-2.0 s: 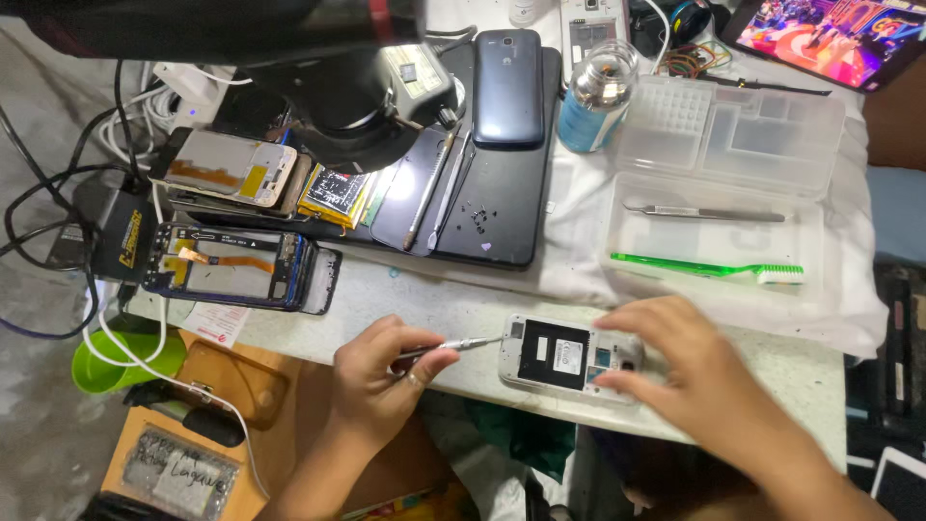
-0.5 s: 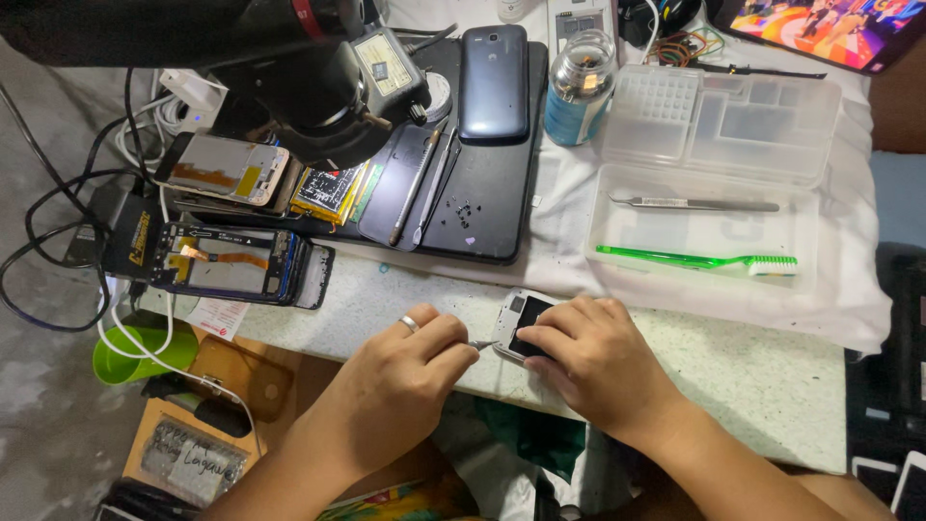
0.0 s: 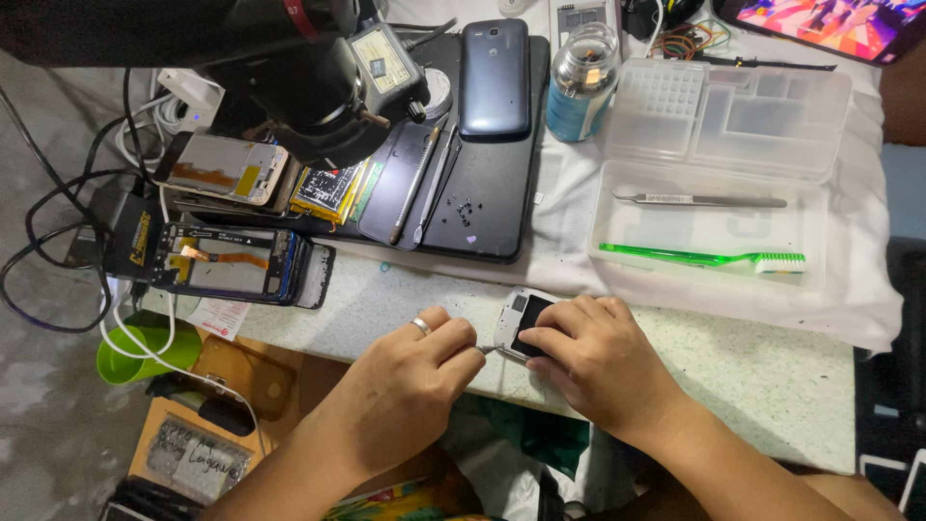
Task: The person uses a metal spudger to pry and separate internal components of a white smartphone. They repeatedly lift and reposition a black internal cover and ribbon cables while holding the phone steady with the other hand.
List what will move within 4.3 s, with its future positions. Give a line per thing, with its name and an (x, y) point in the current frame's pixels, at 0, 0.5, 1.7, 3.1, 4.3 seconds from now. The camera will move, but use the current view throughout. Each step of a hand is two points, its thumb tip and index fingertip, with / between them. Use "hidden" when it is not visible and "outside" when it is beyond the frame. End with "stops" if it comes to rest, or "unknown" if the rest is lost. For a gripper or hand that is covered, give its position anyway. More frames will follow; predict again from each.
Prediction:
white smartphone with open black battery bay: (561, 336) (563, 335) (582, 332) (584, 338) (590, 339)
left hand: (455, 376)/(465, 373) (462, 372)/(473, 366) (506, 365)/(508, 353) (518, 377)/(520, 354) (507, 370)/(516, 354)

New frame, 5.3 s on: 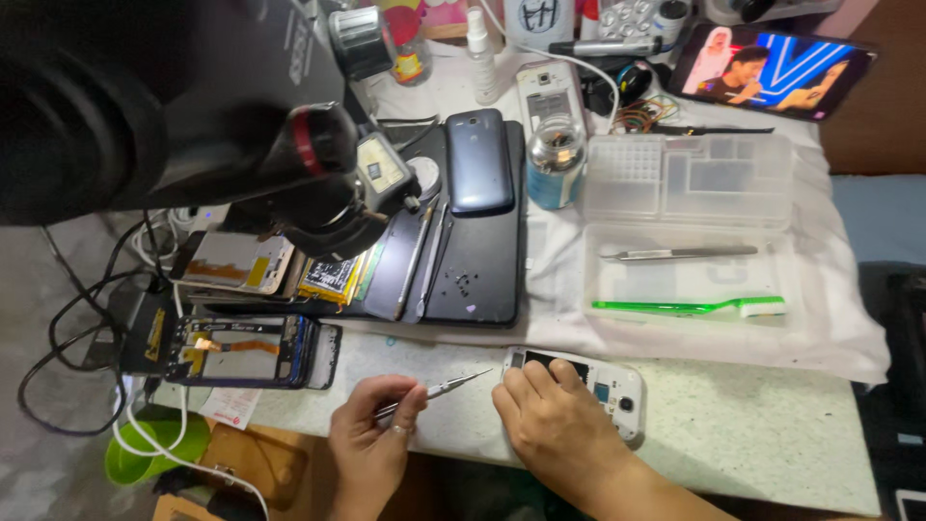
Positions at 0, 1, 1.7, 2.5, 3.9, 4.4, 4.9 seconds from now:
thin metal screwdriver-like tool: (431, 392) (428, 386) (427, 383) (428, 378) (468, 381) (512, 369) (519, 367)
white smartphone with open black battery bay: (573, 392) (562, 389) (562, 389) (585, 389) (533, 381) (525, 389) (524, 390)
left hand: (420, 392)/(413, 384) (408, 384)/(401, 378) (411, 382)/(402, 376) (413, 379)/(403, 373) (456, 397)/(458, 398) (497, 396)/(505, 392) (501, 392)/(502, 397)
right hand: (513, 412)/(514, 405) (508, 365)/(513, 354) (549, 323)/(568, 312) (634, 438)/(626, 360) (581, 432)/(564, 350) (569, 432)/(551, 354) (567, 435)/(539, 357)

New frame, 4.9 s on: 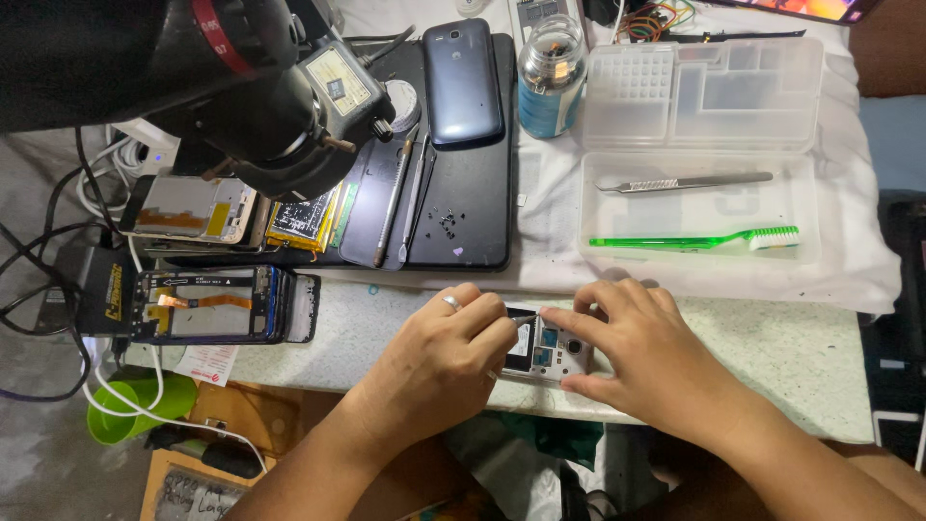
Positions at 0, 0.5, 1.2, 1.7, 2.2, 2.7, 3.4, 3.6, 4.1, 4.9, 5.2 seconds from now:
left hand: (499, 347)/(500, 353) (542, 342)/(547, 323) (540, 332)/(545, 308) (544, 322)/(541, 302) (535, 336)/(545, 308) (532, 331)/(547, 296) (562, 341)/(565, 317) (555, 337)/(552, 310) (540, 333)/(553, 302) (552, 340)/(567, 308) (543, 330)/(559, 300)
right hand: (569, 390)/(539, 309) (564, 386)/(560, 323) (562, 391)/(554, 320) (562, 388)/(557, 330) (559, 389)/(559, 330) (558, 388)/(554, 325) (551, 396)/(558, 332) (561, 340)/(555, 324) (550, 331)/(554, 323) (565, 328)/(554, 319) (555, 326)/(557, 322)

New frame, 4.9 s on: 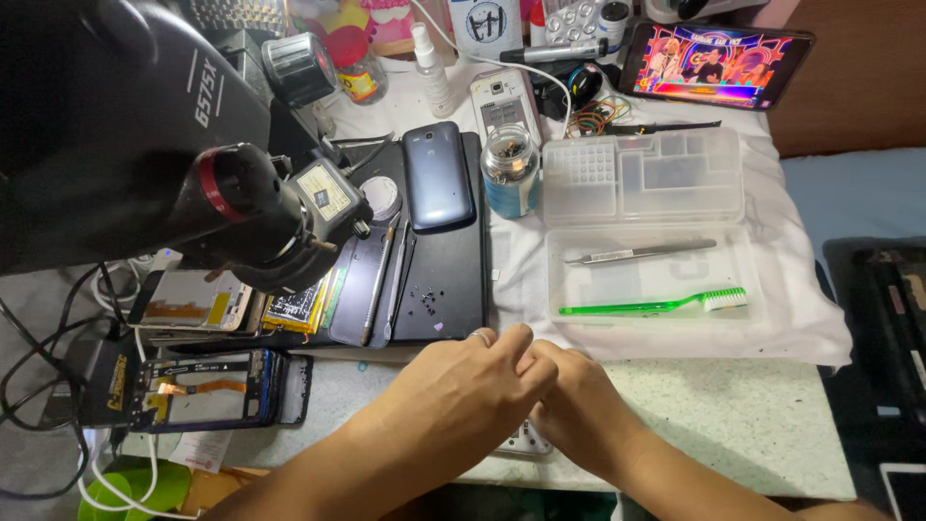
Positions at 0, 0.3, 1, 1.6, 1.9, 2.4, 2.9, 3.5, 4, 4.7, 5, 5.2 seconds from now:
thin metal screwdriver-like tool: hidden hidden hidden hidden (462, 386) (405, 430) (401, 420) (450, 446) (461, 448) hidden hidden hidden
white smartphone with open black battery bay: (498, 421) (494, 418) (493, 416) (493, 413) (493, 410) (466, 419) (466, 419) (466, 419) (469, 412) (482, 411) stops
left hand: (512, 404)/(522, 373) (506, 393)/(518, 365) (498, 397)/(513, 368) (485, 391)/(491, 380) (445, 391)/(430, 380) (387, 423)/(374, 419) (387, 413)/(375, 406) (433, 470)/(443, 455) (441, 479)/(456, 459) (514, 498)/(499, 483) (513, 487)/(496, 473) (509, 478)/(493, 469)
right hand: (536, 388)/(525, 380) (527, 386)/(528, 382) (521, 390)/(522, 386) (514, 391)/(522, 386) (508, 393)/(518, 386) (446, 325)/(458, 317) (540, 323)/(547, 300) (553, 395)/(540, 372) (524, 460)/(509, 440) (533, 462)/(528, 439) stops

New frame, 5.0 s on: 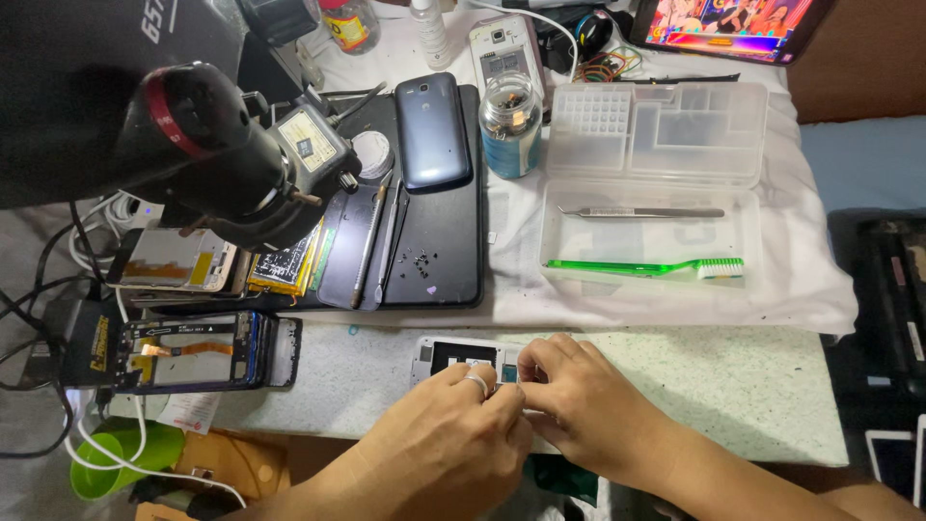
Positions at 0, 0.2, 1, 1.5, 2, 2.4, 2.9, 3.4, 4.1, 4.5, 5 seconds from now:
left hand: (506, 454)/(489, 441) (502, 446)/(486, 437) (495, 447)/(485, 433) (484, 430)/(486, 411) (488, 427)/(490, 407) (482, 436)/(486, 413) (480, 425)/(487, 402) (456, 420)/(457, 409) (384, 383)/(376, 377) (387, 377)/(376, 374) (384, 389)/(372, 381)
right hand: (528, 429)/(524, 407) (530, 429)/(519, 407) (527, 428)/(514, 405) (528, 426)/(520, 406) (525, 426)/(513, 395) (524, 424)/(509, 395) (518, 417)/(511, 402) (497, 426)/(500, 407) (485, 346)/(484, 341) (417, 263)/(419, 260) (476, 370)/(481, 358)

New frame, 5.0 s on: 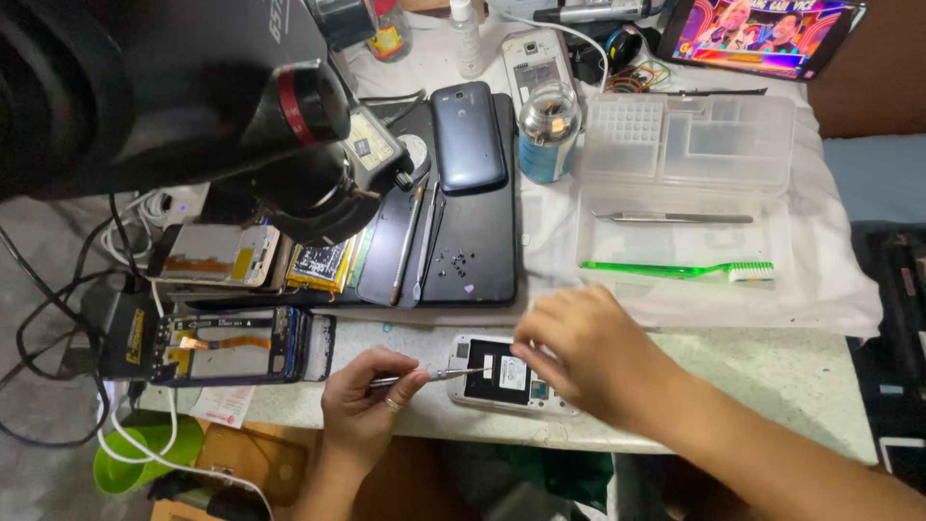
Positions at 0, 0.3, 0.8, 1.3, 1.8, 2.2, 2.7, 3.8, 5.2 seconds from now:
thin metal screwdriver-like tool: (430, 376) (456, 394) (462, 405) (481, 406) hidden hidden hidden hidden hidden
left hand: (425, 374)/(414, 366) (441, 409)/(438, 406) (451, 422)/(452, 419) (463, 465)/(460, 456) (496, 451)/(493, 440) (497, 429)/(489, 419) (494, 416)/(494, 404) (498, 416)/(493, 407) (475, 422)/(487, 407)
right hand: (521, 357)/(527, 345) (529, 409)/(520, 380) (528, 410)/(517, 393) (531, 409)/(511, 394) (535, 410)/(511, 397) (539, 409)/(518, 400) (539, 409)/(528, 402) (507, 418)/(515, 403) (504, 416)/(508, 396)

